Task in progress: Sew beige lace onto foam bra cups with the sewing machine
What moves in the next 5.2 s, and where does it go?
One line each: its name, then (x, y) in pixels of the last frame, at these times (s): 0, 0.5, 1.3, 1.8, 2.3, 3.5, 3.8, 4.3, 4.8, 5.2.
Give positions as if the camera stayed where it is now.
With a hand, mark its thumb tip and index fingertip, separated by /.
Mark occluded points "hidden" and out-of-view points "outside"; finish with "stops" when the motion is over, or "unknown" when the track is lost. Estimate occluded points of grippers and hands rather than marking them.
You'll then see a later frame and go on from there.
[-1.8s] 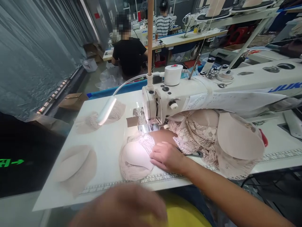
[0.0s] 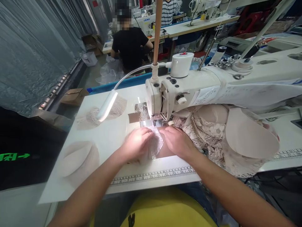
beige foam bra cup with lace: (145, 144) (141, 143) (141, 142) (141, 142) (141, 142) (141, 142) (141, 142) (139, 135) (136, 127) (135, 126)
left hand: (149, 141)/(155, 136) (149, 142)/(149, 146) (153, 149)/(159, 146) (156, 150)/(161, 147) (154, 148)/(160, 142) (149, 141)/(157, 133) (148, 140)/(156, 132) (147, 134)/(155, 127) (149, 132)/(155, 129) (149, 129)/(155, 125)
right hand: (165, 134)/(159, 134) (167, 146)/(158, 141) (168, 151)/(160, 148) (170, 150)/(162, 149) (173, 148)/(163, 146) (171, 147)/(164, 147) (171, 146)/(164, 146) (166, 139)/(161, 141) (165, 134)/(157, 132) (163, 132)/(155, 129)

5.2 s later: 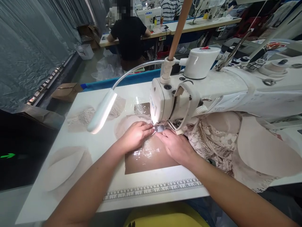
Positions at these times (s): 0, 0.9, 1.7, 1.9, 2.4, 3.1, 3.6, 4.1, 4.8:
beige foam bra cup with lace: (134, 130) (141, 150) (142, 151) (142, 150) (142, 149) (142, 145) (142, 140) (142, 138) (142, 137)
right hand: (166, 139)/(157, 134) (165, 138)/(157, 135) (165, 140)/(158, 139) (161, 148)/(157, 149) (166, 140)/(158, 138) (165, 139)/(158, 136) (164, 138)/(158, 135) (168, 139)/(162, 138) (162, 144)/(159, 144)

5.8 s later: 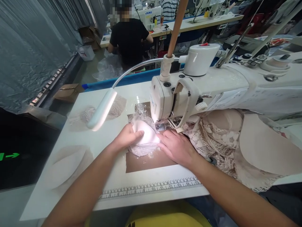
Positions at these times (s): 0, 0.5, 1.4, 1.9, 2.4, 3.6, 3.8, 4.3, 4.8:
beige foam bra cup with lace: (144, 135) (144, 135) (142, 133) (142, 133) (141, 132) stops
left hand: (145, 131)/(143, 130) (145, 132)/(144, 132) (140, 130)/(139, 125) (138, 134)/(136, 133) (139, 139)/(139, 140) (154, 141)/(158, 135) (154, 140)/(158, 131) (154, 147)/(157, 140) (153, 142)/(152, 145)
right hand: (160, 142)/(157, 136) (161, 142)/(158, 135) (164, 142)/(157, 141) (166, 138)/(158, 133) (166, 140)/(157, 136) (166, 143)/(157, 140) (165, 139)/(158, 137) (167, 138)/(159, 133) (159, 141)/(158, 142)

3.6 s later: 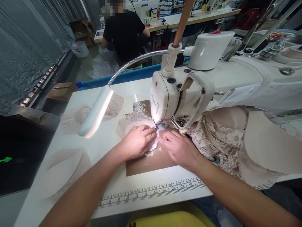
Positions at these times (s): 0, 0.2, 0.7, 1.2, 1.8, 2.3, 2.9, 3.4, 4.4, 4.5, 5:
beige foam bra cup with lace: (138, 131) (138, 131) (138, 130) (139, 132) (138, 131) (136, 130) (136, 129) (134, 123) (127, 125) stops
beige foam bra cup with lace: (64, 172) (64, 172) (64, 172) (64, 172) (64, 172) (64, 172) (64, 172) (64, 172) (64, 172) (64, 172) (73, 191)
left hand: (155, 142)/(158, 135) (155, 140)/(158, 131) (155, 148)/(158, 141) (154, 143)/(153, 145) (156, 144)/(157, 138) (155, 139)/(157, 132) (153, 142)/(157, 136) (149, 134)/(153, 128) (102, 105)/(100, 103) (92, 109)/(91, 106) (70, 175)/(74, 171)
right hand: (167, 143)/(158, 140) (167, 139)/(159, 137) (168, 138)/(159, 133) (161, 141)/(159, 142) (167, 143)/(159, 141) (167, 139)/(158, 135) (167, 141)/(158, 137) (167, 138)/(157, 133) stops

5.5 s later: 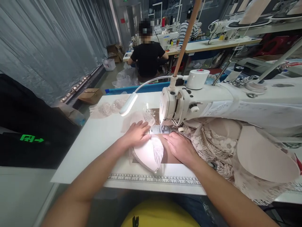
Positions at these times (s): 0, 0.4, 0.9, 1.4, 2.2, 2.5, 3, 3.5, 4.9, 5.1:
beige foam bra cup with lace: (139, 122) (135, 117) stops
beige foam bra cup with lace: (149, 154) (147, 151) (152, 156) (152, 155) (155, 152) (154, 152) (149, 145) (149, 145) (150, 141) (150, 140)
left hand: (152, 136)/(152, 127) (149, 132)/(149, 122) (150, 141)/(149, 143) (153, 135)/(155, 136) (161, 141)/(163, 132) (161, 140)/(165, 132) (160, 140)/(165, 136) (160, 141)/(164, 137) (159, 138)/(165, 133) (160, 137)/(166, 134)
right hand: (169, 140)/(162, 136) (169, 140)/(162, 137) (169, 139)/(163, 136) (164, 146)/(166, 151) (166, 141)/(165, 137) (166, 140)/(165, 135) (172, 138)/(165, 136) (171, 140)/(164, 140) (170, 138)/(164, 135) (170, 138)/(164, 136)

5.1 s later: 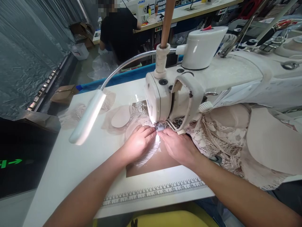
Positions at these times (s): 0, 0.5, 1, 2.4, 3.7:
beige foam bra cup with lace: (143, 143) (140, 137) (140, 135) (139, 132) (140, 135)
left hand: (153, 139)/(160, 133) (152, 136)/(156, 129) (151, 144)/(158, 138) (151, 146)/(150, 145) (155, 145)/(158, 136)
right hand: (166, 137)/(159, 135) (166, 137)/(158, 135) (164, 140)/(158, 139) (167, 147)/(158, 149) (166, 147)/(159, 148)

